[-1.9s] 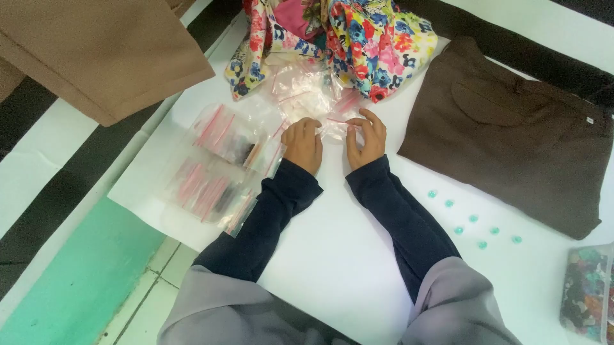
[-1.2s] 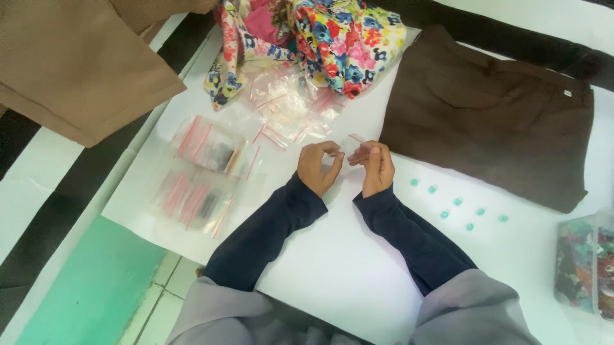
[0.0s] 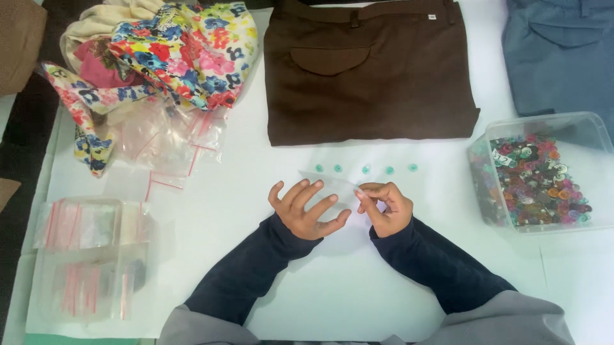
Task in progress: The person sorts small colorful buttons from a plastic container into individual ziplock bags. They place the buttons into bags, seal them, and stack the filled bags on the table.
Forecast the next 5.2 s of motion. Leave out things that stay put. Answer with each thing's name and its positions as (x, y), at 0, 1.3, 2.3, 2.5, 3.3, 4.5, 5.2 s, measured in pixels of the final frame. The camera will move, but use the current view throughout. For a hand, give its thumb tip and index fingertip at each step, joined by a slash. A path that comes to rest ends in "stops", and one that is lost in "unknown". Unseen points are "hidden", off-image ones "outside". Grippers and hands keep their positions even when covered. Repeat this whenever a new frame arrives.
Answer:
small clear ziplock bag with red seal: (332, 188) (334, 198) (329, 194) (316, 185) (321, 198) (336, 208) (314, 185)
left hand: (346, 203)/(337, 193) (351, 200)/(348, 180) (345, 197)/(335, 173) (339, 193)/(316, 159) (344, 220)/(325, 169) (357, 226)/(351, 186) (338, 192)/(310, 159)
right hand: (357, 191)/(361, 195) (347, 201)/(357, 201) (356, 203)/(354, 195) (354, 193)/(351, 187) (364, 200)/(363, 188) (353, 215)/(354, 205) (373, 191)/(367, 176)

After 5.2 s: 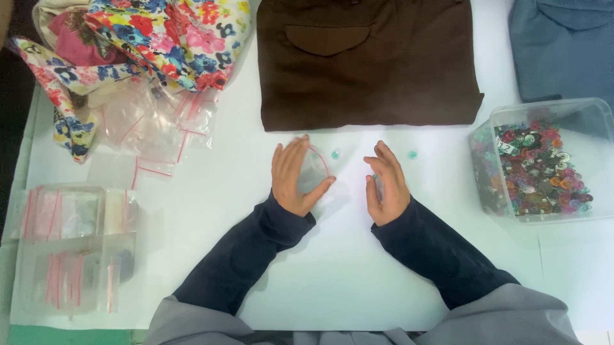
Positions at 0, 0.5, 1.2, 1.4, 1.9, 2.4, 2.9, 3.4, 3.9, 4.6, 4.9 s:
small clear ziplock bag with red seal: (311, 170) (345, 207) (312, 175) (319, 176) (329, 186) (328, 185) (294, 164) (323, 186) (275, 160) (323, 173) (366, 180)
teal button: (315, 154) (315, 154) (315, 154) (315, 154) (315, 154) (315, 154) (315, 154) (315, 154) (315, 154) (378, 170) (408, 178)
teal button: (389, 156) (389, 156) (363, 178) (357, 182) (366, 180) hidden hidden hidden hidden hidden hidden
left hand: (336, 177)/(306, 142) (364, 227)/(364, 189) (338, 183)/(307, 148) (345, 189)/(317, 151) (352, 200)/(338, 160) (349, 199)/(332, 159) (315, 164)/(279, 135) (348, 195)/(333, 160) (286, 157)/(258, 133) (340, 186)/(321, 150) (384, 193)/(372, 154)
right hand: (372, 177)/(366, 161) (362, 214)/(367, 211) (362, 179)/(358, 161) (361, 182)/(350, 176) (375, 176)/(368, 176) (365, 186)/(362, 179) (335, 162)/(328, 160) (338, 183)/(338, 177) (311, 188)/(300, 161) (364, 181)/(359, 179) (406, 179)/(415, 176)

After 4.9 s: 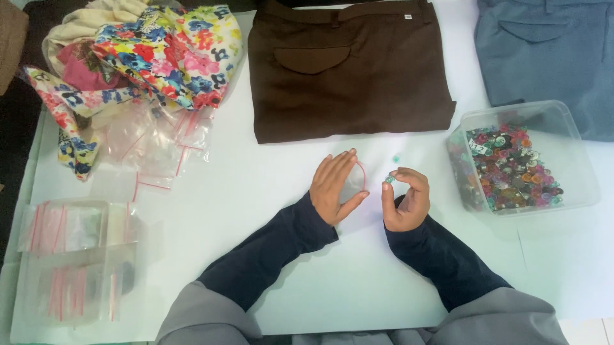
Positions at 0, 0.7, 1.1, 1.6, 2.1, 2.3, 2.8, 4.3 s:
small clear ziplock bag with red seal: (351, 182) (345, 167) (353, 174) (356, 179) (374, 165) (367, 159) (372, 155) (361, 166)
left hand: (369, 193)/(355, 157) (361, 173)/(342, 141) (370, 184)/(357, 149) (373, 190)/(363, 155) (360, 176)/(359, 165) (358, 171)/(353, 165) (364, 176)/(361, 166) (367, 180)/(365, 172)
right hand: (388, 179)/(395, 176) (379, 171)/(375, 155) (392, 172)/(399, 167) (376, 185)/(370, 179) (406, 169)/(408, 155) (368, 180)/(372, 164) (383, 170)/(379, 160) (375, 173)/(373, 169)

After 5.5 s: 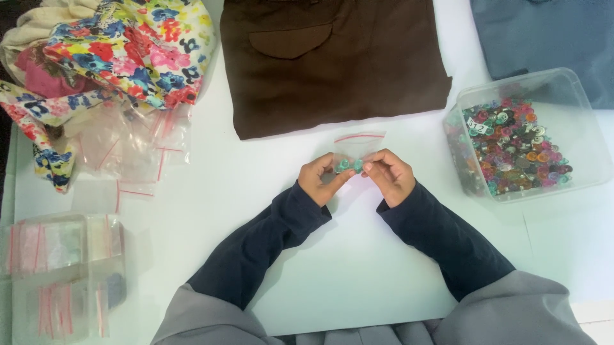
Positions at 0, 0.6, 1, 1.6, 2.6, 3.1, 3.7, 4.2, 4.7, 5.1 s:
small clear ziplock bag with red seal: (356, 153) (350, 161) (356, 151) (363, 150) (365, 152) (363, 149) (365, 146) (361, 155) (357, 163) (362, 166)
left hand: (353, 171)/(350, 166) (356, 177)/(351, 168) (357, 176)/(354, 164) (362, 184)/(354, 160) (352, 172)/(350, 165) (352, 170)/(350, 162) (355, 174)/(351, 159) (355, 173)/(352, 156) (350, 166)/(348, 155) (352, 175)/(348, 172)
right hand: (366, 164)/(366, 164) (363, 165)/(364, 160) (367, 162)/(367, 157) (367, 162)/(364, 159) (361, 167)/(363, 159) (362, 166)/(362, 160) (355, 177)/(359, 155) (354, 173)/(359, 154) (362, 164)/(359, 156) (370, 159)/(365, 151)

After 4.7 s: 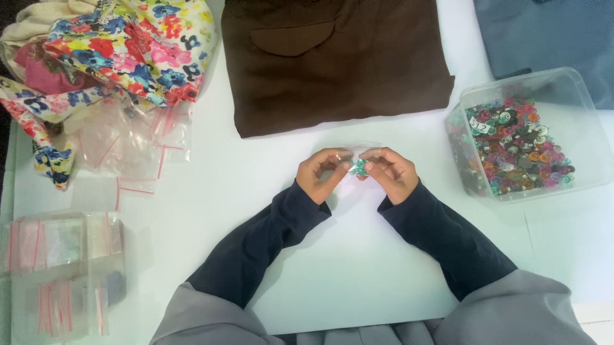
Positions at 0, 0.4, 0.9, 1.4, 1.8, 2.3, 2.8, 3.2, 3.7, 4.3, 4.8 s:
small clear ziplock bag with red seal: (359, 161) (364, 164) (357, 174) (360, 179) (362, 179) (359, 181) (359, 189) (360, 189) (362, 185) (359, 188) (355, 189)
left hand: (352, 164)/(349, 153) (354, 173)/(349, 170) (347, 163)/(348, 163) (346, 160)/(343, 159) (348, 163)/(345, 167) (350, 163)/(347, 161) (355, 170)/(353, 169) (356, 172)/(354, 168) (353, 167)/(350, 167) (358, 173)/(354, 166) (348, 169)/(345, 170)
right hand: (363, 162)/(360, 154) (372, 157)/(367, 149) (370, 158)/(363, 154) (369, 160)/(365, 158) (376, 154)/(375, 154) (366, 162)/(368, 159) (357, 168)/(360, 166) (357, 170)/(358, 167) (367, 161)/(365, 162) (359, 167)/(362, 164) (359, 166)/(356, 164)

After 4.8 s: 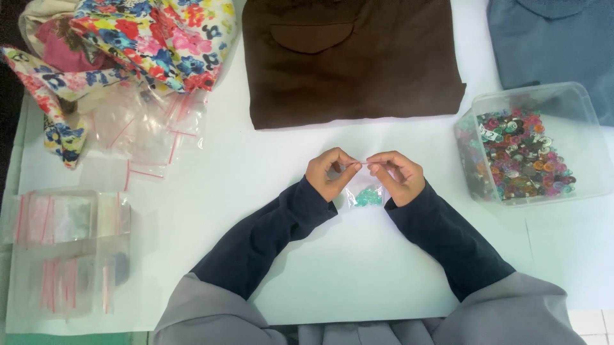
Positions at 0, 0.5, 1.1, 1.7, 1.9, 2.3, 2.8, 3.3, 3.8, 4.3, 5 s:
small clear ziplock bag with red seal: (365, 185) (314, 213) (102, 252) (49, 222) (104, 205) (214, 176) (227, 185) (249, 190) (245, 194) hidden hidden
clear organizer box of filled bags: (71, 253) (71, 253) (66, 250) (135, 220) (170, 206) (236, 187) (212, 194) (221, 194) (196, 200) stops
left hand: (359, 165)/(356, 166) (303, 196)/(303, 194) (74, 278)/(24, 272) (71, 209)/(78, 199) (122, 183)/(130, 174) (210, 162)/(221, 143) (206, 182)/(202, 158) (218, 172)/(213, 158) (225, 188)/(205, 150) (237, 167)/(230, 139) (219, 158)/(220, 154)
right hand: (370, 163)/(368, 161) (311, 188)/(308, 186) (109, 225)/(101, 228) (48, 191)/(45, 185) (112, 176)/(103, 172) (231, 155)/(233, 151) (241, 168)/(244, 169) (263, 183)/(252, 180) (260, 190)/(250, 193) (254, 232)/(241, 205) (248, 192)/(254, 194)

